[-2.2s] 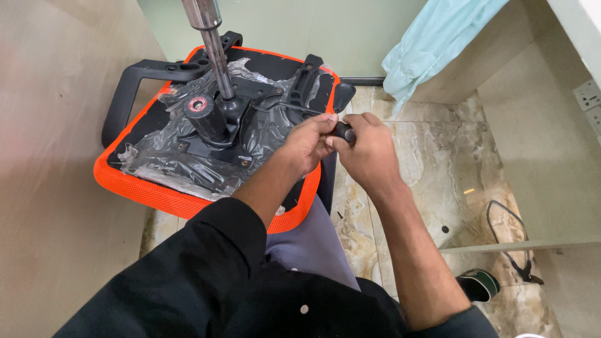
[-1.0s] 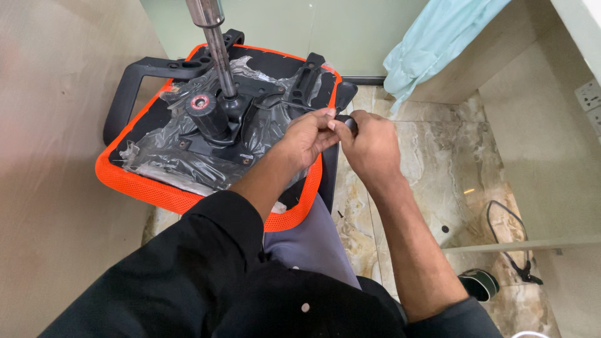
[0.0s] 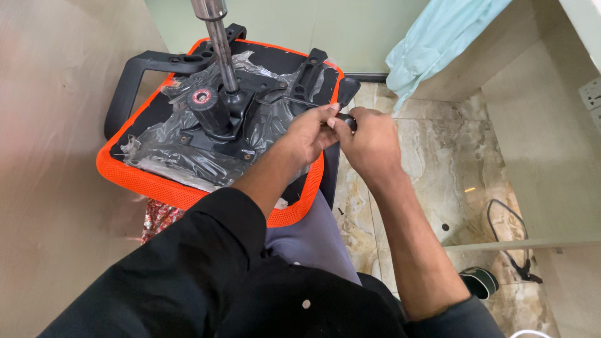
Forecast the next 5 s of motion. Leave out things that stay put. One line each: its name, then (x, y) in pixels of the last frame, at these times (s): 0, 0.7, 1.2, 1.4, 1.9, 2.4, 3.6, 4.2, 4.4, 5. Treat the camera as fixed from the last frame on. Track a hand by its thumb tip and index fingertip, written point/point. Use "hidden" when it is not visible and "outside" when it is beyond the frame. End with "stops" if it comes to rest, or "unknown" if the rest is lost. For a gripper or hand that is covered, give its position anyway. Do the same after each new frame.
left hand: (336, 105)/(340, 106) (330, 104)/(337, 111) (327, 112)/(335, 110) (328, 105)/(339, 103) (326, 104)/(336, 112) (326, 101)/(333, 108) (331, 109)/(341, 106) (330, 101)/(338, 109) stops
right hand: (335, 127)/(347, 118) (333, 132)/(342, 111) (335, 130)/(343, 114) (334, 133)/(333, 111) (336, 128)/(330, 108) (336, 127)/(333, 106) (340, 131)/(334, 110) (339, 128)/(339, 107) stops

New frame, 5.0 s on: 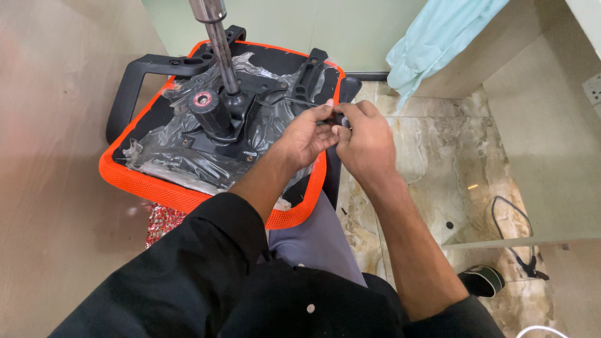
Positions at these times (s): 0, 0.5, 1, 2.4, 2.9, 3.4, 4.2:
right hand: (338, 128)/(339, 105) (337, 134)/(336, 111) (340, 130)/(334, 107) (330, 137)/(326, 112) (331, 131)/(332, 108) (336, 135)/(330, 112) (334, 134)/(336, 111)

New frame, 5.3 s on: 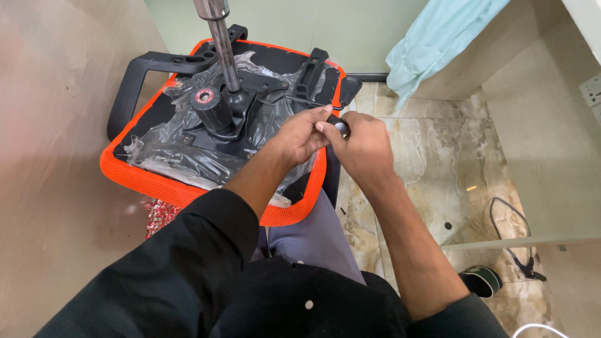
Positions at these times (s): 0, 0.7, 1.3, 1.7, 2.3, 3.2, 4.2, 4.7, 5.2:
right hand: (322, 129)/(339, 123) (328, 139)/(328, 117) (326, 134)/(338, 119) (332, 140)/(331, 115) (336, 126)/(345, 110) (325, 134)/(339, 122) (334, 144)/(325, 121) (338, 142)/(330, 119) (318, 140)/(330, 128)

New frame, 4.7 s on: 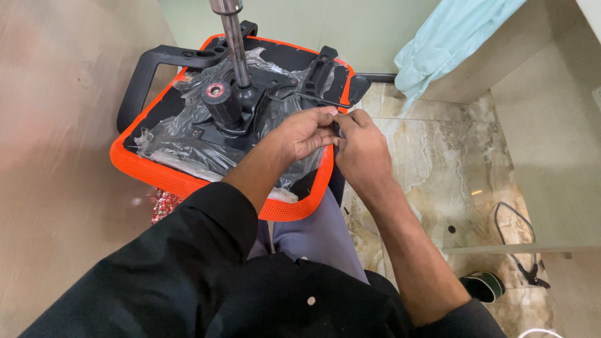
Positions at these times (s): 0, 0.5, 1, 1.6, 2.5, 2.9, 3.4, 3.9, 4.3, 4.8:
dark-handled screwdriver: (337, 129) (333, 126) (334, 126) (335, 126) (336, 122) (332, 128) (331, 134) (331, 132) (330, 132) (340, 114)
left hand: (333, 113)/(343, 110) (328, 109)/(335, 109) (329, 112)/(338, 102) (332, 111)/(340, 102) (332, 103)/(342, 99) (334, 107)/(340, 103) (335, 109)/(343, 115) (329, 110)/(336, 109) (324, 115)/(331, 104) (328, 102)/(339, 103)
right hand: (345, 139)/(337, 116) (325, 137)/(337, 125) (341, 138)/(333, 111) (341, 138)/(334, 115) (333, 131)/(341, 112) (337, 137)/(332, 115) (329, 147)/(328, 119) (333, 143)/(327, 117) (331, 145)/(327, 118) (345, 124)/(346, 102)

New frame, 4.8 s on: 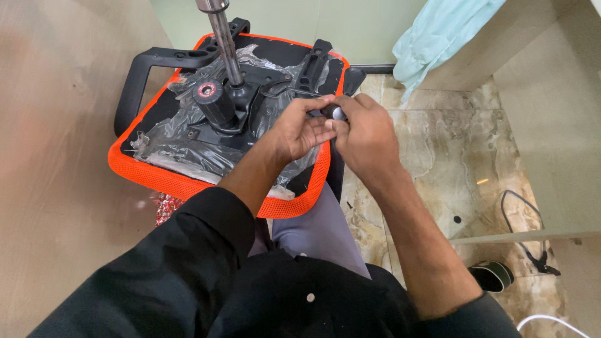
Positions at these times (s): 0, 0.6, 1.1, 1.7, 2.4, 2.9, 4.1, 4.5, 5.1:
dark-handled screwdriver: (333, 112) (341, 100) (339, 101) (341, 100) (337, 119) (336, 139) (342, 123) stops
left hand: (321, 101)/(332, 101) (325, 101)/(338, 96) (331, 116)/(343, 99) (337, 117)/(335, 106) (320, 135)/(321, 121) (323, 136)/(325, 124) (323, 135)/(323, 127) stops
right hand: (337, 122)/(338, 100) (342, 107)/(344, 86) (339, 110)/(345, 91) (339, 102)/(349, 87) (335, 121)/(346, 108) (333, 147)/(333, 132) (333, 126)/(346, 110) (338, 129)/(339, 103) (339, 131)/(344, 106)

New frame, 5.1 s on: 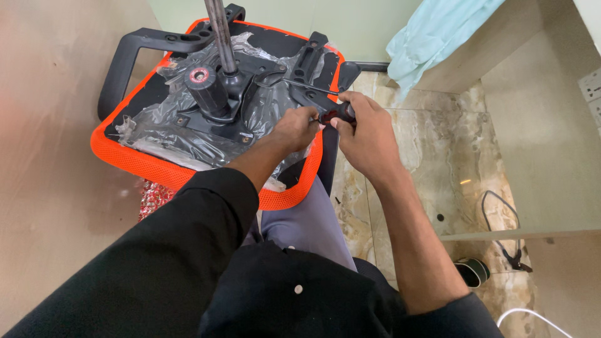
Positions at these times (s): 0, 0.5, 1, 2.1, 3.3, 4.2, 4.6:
dark-handled screwdriver: (337, 113) (342, 111) (340, 120) (325, 115) (326, 115) (325, 117) (332, 119)
left hand: (320, 126)/(316, 120) (323, 125)/(322, 120) (331, 133)/(326, 120) (329, 130)/(323, 120) (326, 128)/(321, 118) (327, 127)/(324, 112) (325, 130)/(331, 114)
right hand: (335, 123)/(342, 98) (332, 113)/(352, 108) (329, 116)/(341, 104) (325, 125)/(323, 104) (320, 125)/(331, 101) (328, 126)/(326, 100) (329, 128)/(330, 105)

